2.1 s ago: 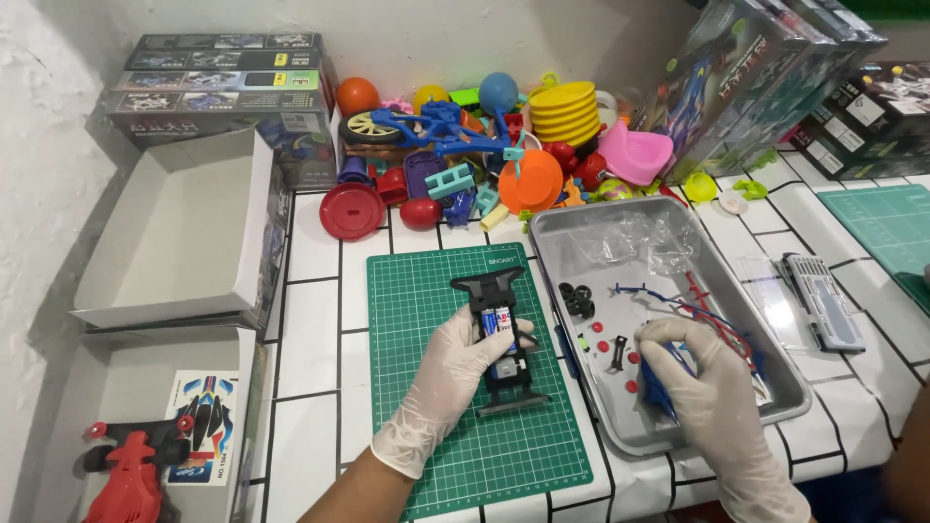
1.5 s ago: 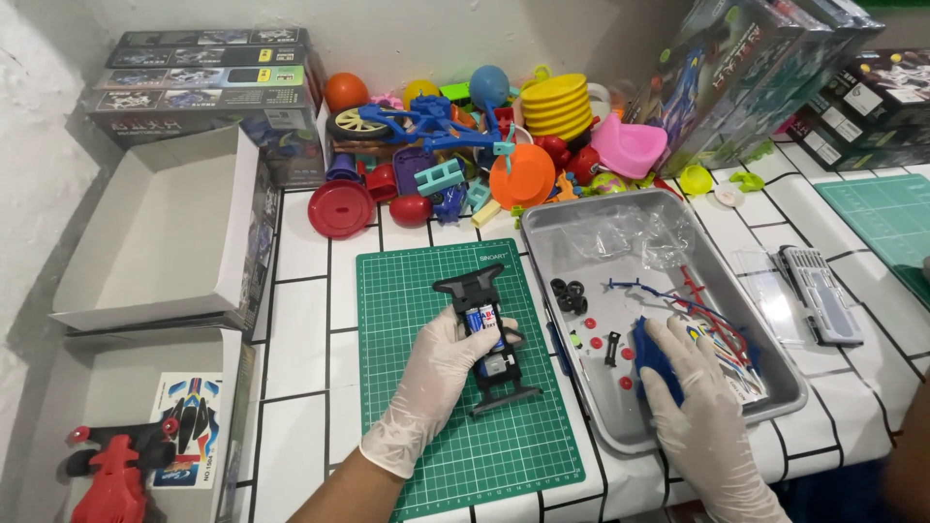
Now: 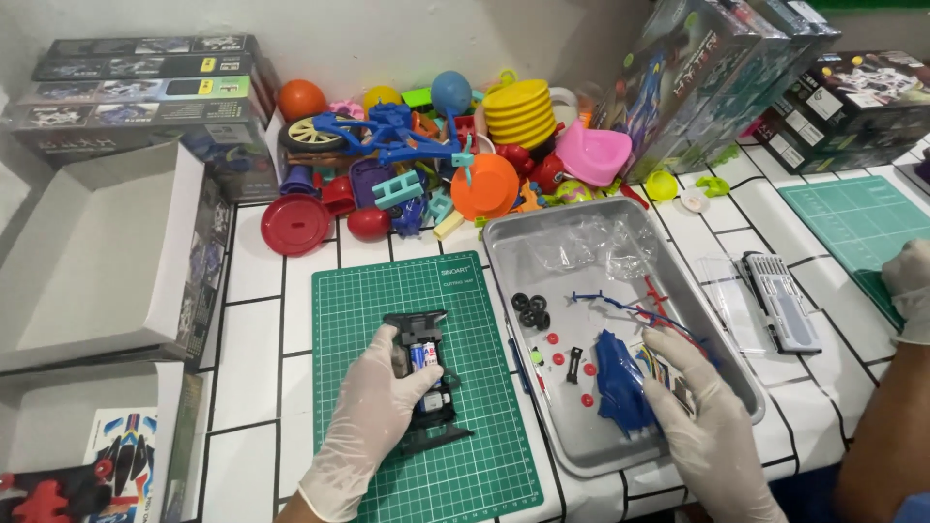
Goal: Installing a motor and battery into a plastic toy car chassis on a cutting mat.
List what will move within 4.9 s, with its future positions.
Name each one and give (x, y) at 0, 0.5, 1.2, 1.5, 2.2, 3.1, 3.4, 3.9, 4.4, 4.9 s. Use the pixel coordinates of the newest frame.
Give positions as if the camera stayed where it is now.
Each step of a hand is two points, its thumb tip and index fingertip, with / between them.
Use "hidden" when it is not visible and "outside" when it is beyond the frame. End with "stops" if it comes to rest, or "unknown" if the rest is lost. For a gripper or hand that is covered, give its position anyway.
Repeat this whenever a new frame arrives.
black toy car chassis with batteries: (426, 378) (428, 372) (427, 387) (421, 420) stops
small black wheel: hidden hidden hidden hidden hidden (478, 354) (482, 374) (488, 391) (495, 388) (502, 396)
thin metal axle: hidden hidden hidden hidden hidden (556, 374) (532, 391) (530, 397) stops
left hand: (440, 367)/(405, 330) (435, 368)/(393, 338) (435, 373)/(395, 360) (473, 344)/(446, 314) (524, 310)/(537, 306) (475, 366)/(499, 336) (480, 383)/(503, 362) (485, 406)/(507, 374) (497, 403)/(507, 372) (506, 411)/(515, 383)
right hand: (648, 381)/(647, 335) (565, 388)/(575, 379) (558, 393)/(566, 404) (566, 381)/(581, 401) (572, 376)/(583, 377) (582, 382)/(557, 373) (569, 399)/(557, 397) (559, 413)/(550, 404) (548, 417)/(538, 392) (542, 419)/(538, 397)

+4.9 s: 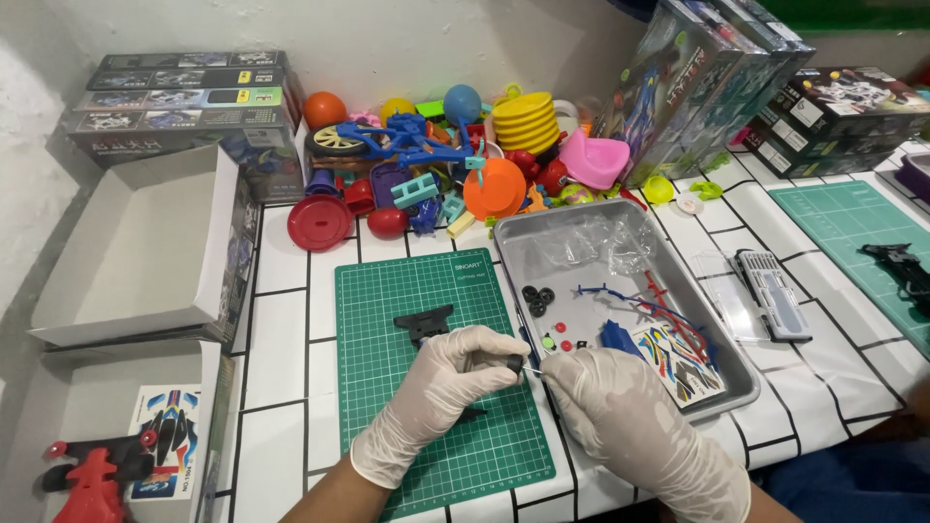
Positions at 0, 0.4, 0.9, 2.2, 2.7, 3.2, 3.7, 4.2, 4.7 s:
black toy car chassis with batteries: (430, 349) (430, 349) (430, 349) (430, 349) (430, 349) (438, 377) (434, 375) (436, 396) (434, 393)
small black wheel: (514, 363) (519, 365) (524, 370) (494, 341) (546, 364) (567, 402) (577, 453) (528, 439) (518, 426)
thin metal axle: (539, 372) (542, 372) (543, 370) hidden (544, 331) (529, 389) (559, 424) (506, 409) (493, 403)
left hand: (518, 376)/(525, 352) (523, 380)/(531, 356) (530, 384)/(537, 359) (500, 343)/(507, 327) (411, 361)/(469, 329) (373, 371)/(459, 345) (417, 402)/(427, 337) (444, 417)/(401, 383) (423, 408)/(450, 371)
right hand: (550, 387)/(546, 368) (549, 382)/(541, 371) (548, 371)/(560, 397) (532, 381)/(543, 338) (553, 374)/(546, 346) (576, 405)/(555, 386) (580, 463)/(570, 443) (530, 448)/(517, 433) (521, 432)/(509, 424)

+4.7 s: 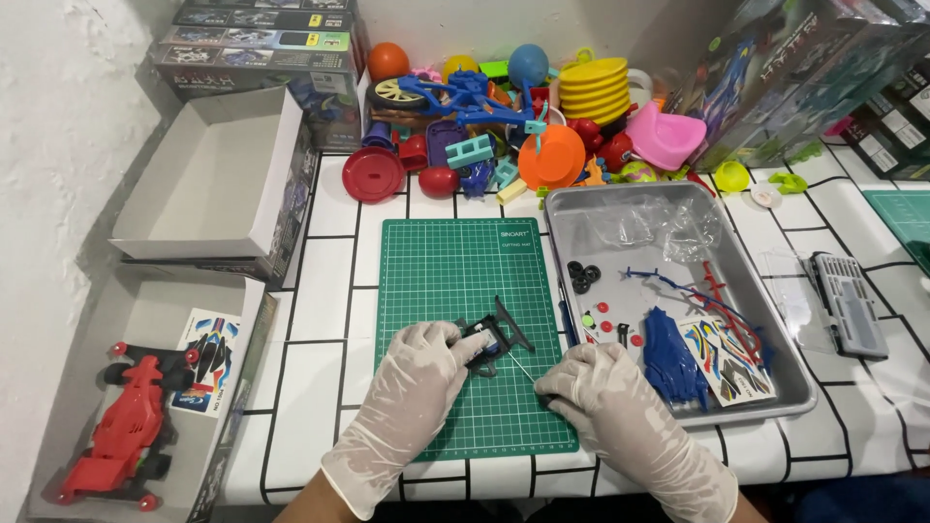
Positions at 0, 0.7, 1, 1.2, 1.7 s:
black toy car chassis with batteries: (474, 346) (476, 342) (473, 339) (471, 336) (465, 327)
small black wheel: (548, 398) (542, 401) (539, 397) (532, 393) (519, 381)
thin metal axle: (526, 372) (519, 376) (516, 371) (513, 368) (504, 356)
right hand: (551, 404)/(539, 394) (545, 405)/(533, 400) (545, 398)/(533, 392) (540, 396)/(530, 386) (524, 382)/(527, 374)

